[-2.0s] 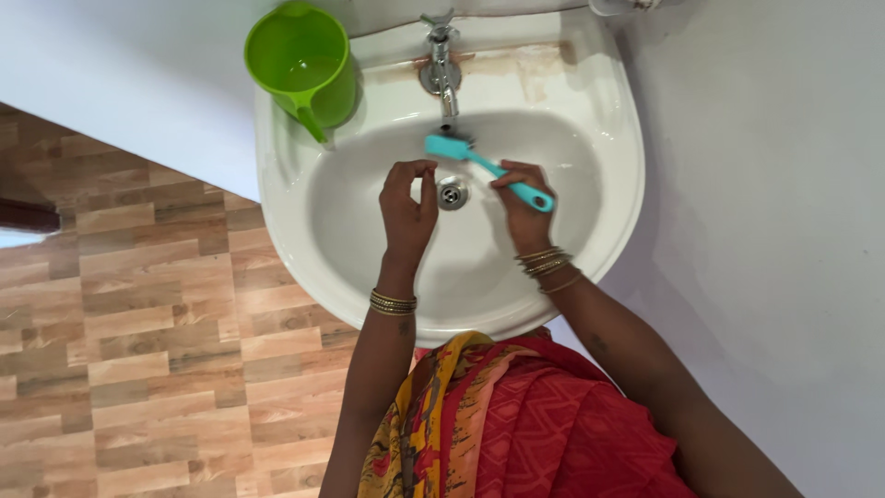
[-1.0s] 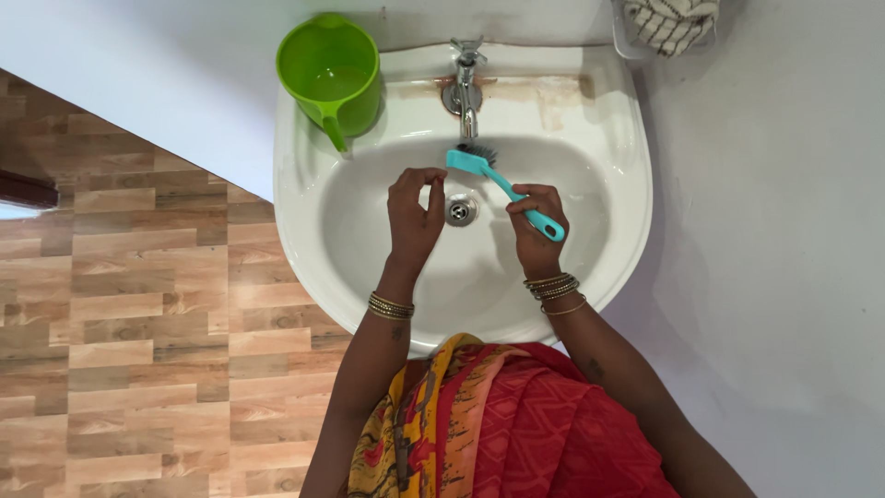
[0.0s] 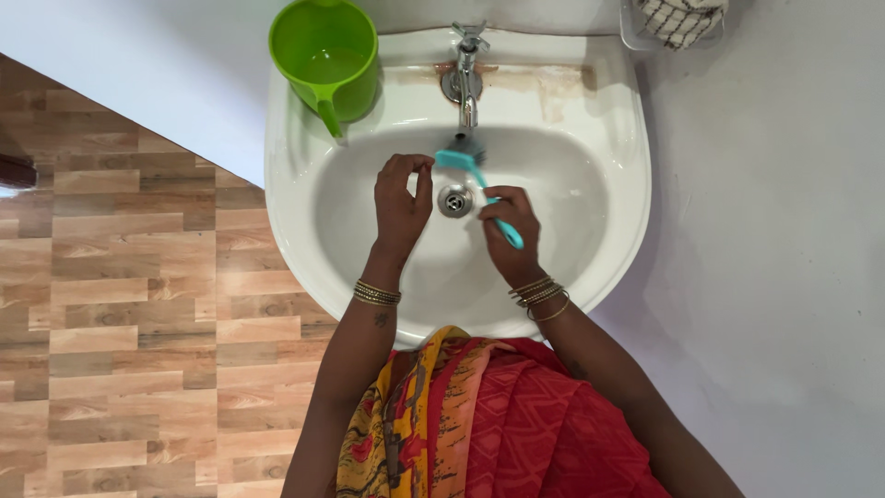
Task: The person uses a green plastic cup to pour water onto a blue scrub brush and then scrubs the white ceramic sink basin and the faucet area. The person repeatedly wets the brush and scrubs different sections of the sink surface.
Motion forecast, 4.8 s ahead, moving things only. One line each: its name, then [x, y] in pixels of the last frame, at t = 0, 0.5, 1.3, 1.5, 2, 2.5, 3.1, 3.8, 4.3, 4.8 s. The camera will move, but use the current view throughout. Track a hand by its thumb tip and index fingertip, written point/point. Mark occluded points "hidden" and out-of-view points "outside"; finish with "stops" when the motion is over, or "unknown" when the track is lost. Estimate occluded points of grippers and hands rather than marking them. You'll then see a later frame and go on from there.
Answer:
right hand: [488, 219]/[482, 216] [490, 213]/[486, 213] [487, 210]/[484, 212] [485, 214]/[482, 216] [478, 216]/[472, 216] [494, 209]/[491, 214] [474, 216]/[471, 223] [470, 217]/[470, 222] [493, 201]/[489, 200] [493, 211]/[485, 210]

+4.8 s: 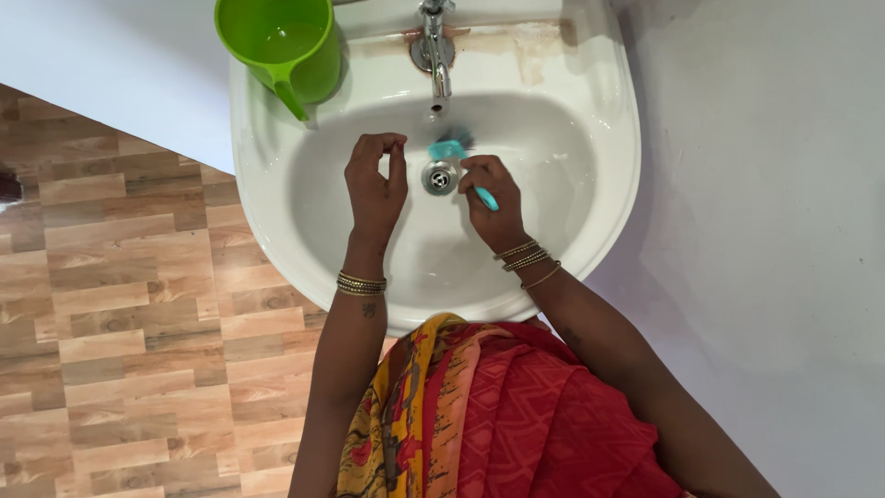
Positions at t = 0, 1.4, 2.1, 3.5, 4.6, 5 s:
turquoise scrub brush: [466, 166] [479, 137] [479, 135] [485, 134] [485, 137] [481, 142]
right hand: [475, 191]/[466, 190] [494, 149]/[493, 137] [497, 128]/[503, 127] [508, 121]/[511, 133] [501, 120]/[503, 133] [495, 123]/[498, 136]

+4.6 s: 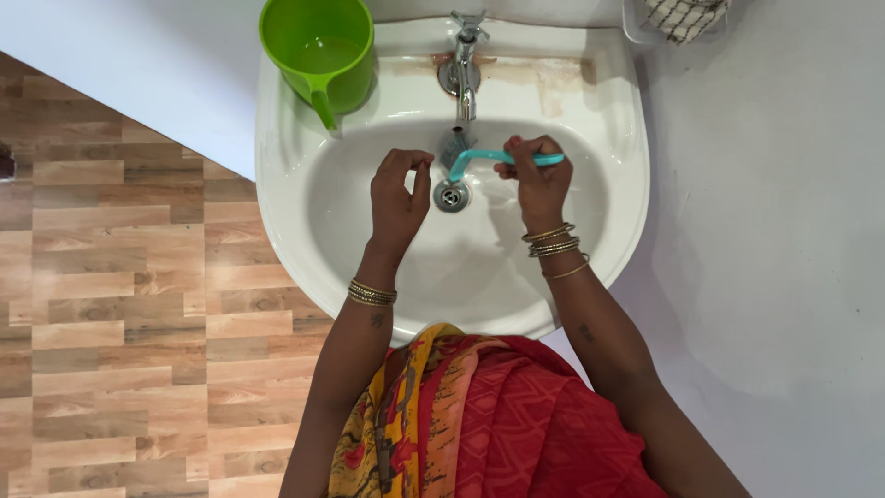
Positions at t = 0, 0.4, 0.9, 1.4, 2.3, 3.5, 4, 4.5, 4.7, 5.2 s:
turquoise scrub brush: [501, 156] [496, 160] [493, 156] [491, 160] [490, 159] [489, 154] [486, 160] [488, 159] [499, 153] [523, 149]
right hand: [518, 141]/[518, 153] [511, 143]/[512, 156] [512, 140]/[513, 155] [506, 147]/[508, 157] [500, 147]/[504, 157] [506, 138]/[509, 151] [504, 141]/[505, 154] [507, 135]/[507, 149] [527, 128]/[525, 144] [565, 122]/[561, 142]

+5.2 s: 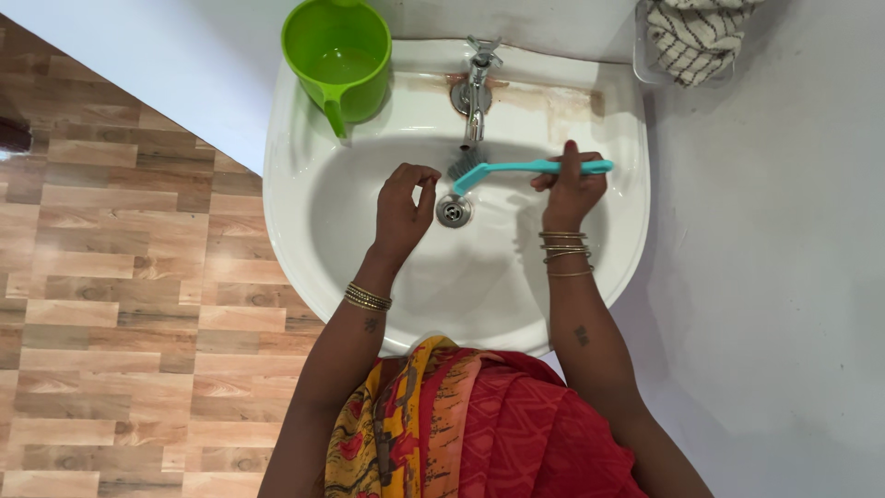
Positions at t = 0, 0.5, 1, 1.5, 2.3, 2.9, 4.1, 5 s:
turquoise scrub brush: [530, 166] [521, 166] [505, 167] [518, 165] stops
right hand: [572, 144]/[566, 162] [556, 139]/[555, 160] [536, 144]/[540, 162] [557, 138]/[555, 160] [552, 139]/[548, 159] [560, 137]/[555, 159] [548, 139]/[546, 159] [552, 140]/[550, 162]

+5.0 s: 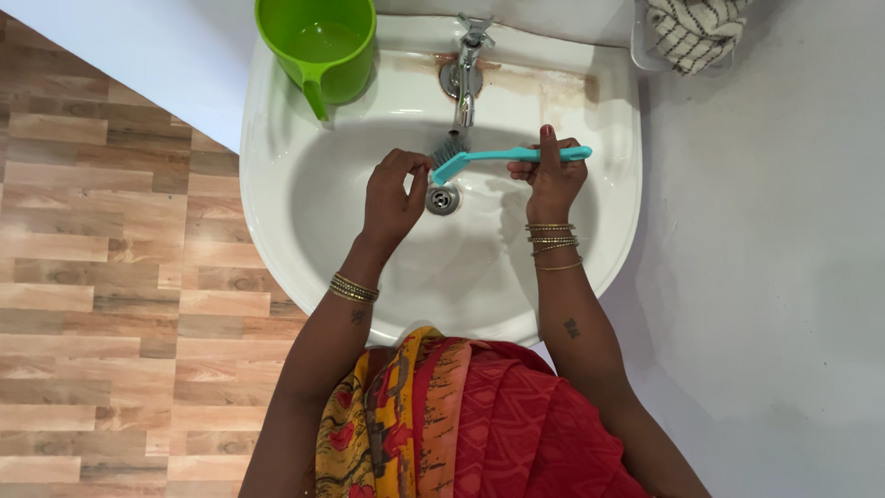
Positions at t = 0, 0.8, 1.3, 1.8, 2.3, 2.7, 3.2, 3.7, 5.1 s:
turquoise scrub brush: [507, 154] [504, 156] [503, 157] [501, 155] [491, 161] [472, 167] [508, 155] [492, 155] [485, 158]
right hand: [548, 129]/[545, 152] [542, 133]/[540, 156] [536, 133]/[536, 158] [531, 128]/[534, 154] [508, 137]/[519, 153] [464, 170]/[480, 162] [511, 139]/[528, 137] [497, 145]/[500, 142] [489, 154]/[490, 146]

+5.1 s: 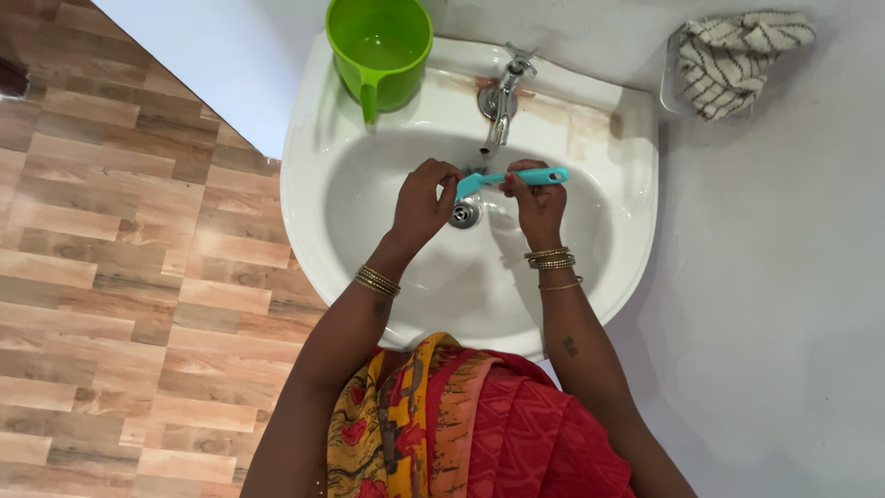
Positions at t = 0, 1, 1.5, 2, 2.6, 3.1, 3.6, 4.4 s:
turquoise scrub brush: [506, 177] [515, 182] [536, 182] [537, 183] [560, 204] [607, 162] [574, 125] [585, 128]
left hand: [454, 177]/[457, 176] [465, 153]/[468, 149] [465, 154]/[468, 150] [457, 152]/[460, 148] [463, 155]/[466, 152] [481, 160]/[481, 140] [500, 183]/[503, 149] [502, 182]/[505, 162]
right hand: [511, 174]/[513, 167] [519, 176]/[521, 174] [575, 166]/[553, 178] [583, 175]/[561, 182] [574, 190]/[569, 187] [657, 174]/[652, 175] [616, 134]/[615, 138] [620, 123]/[623, 131]

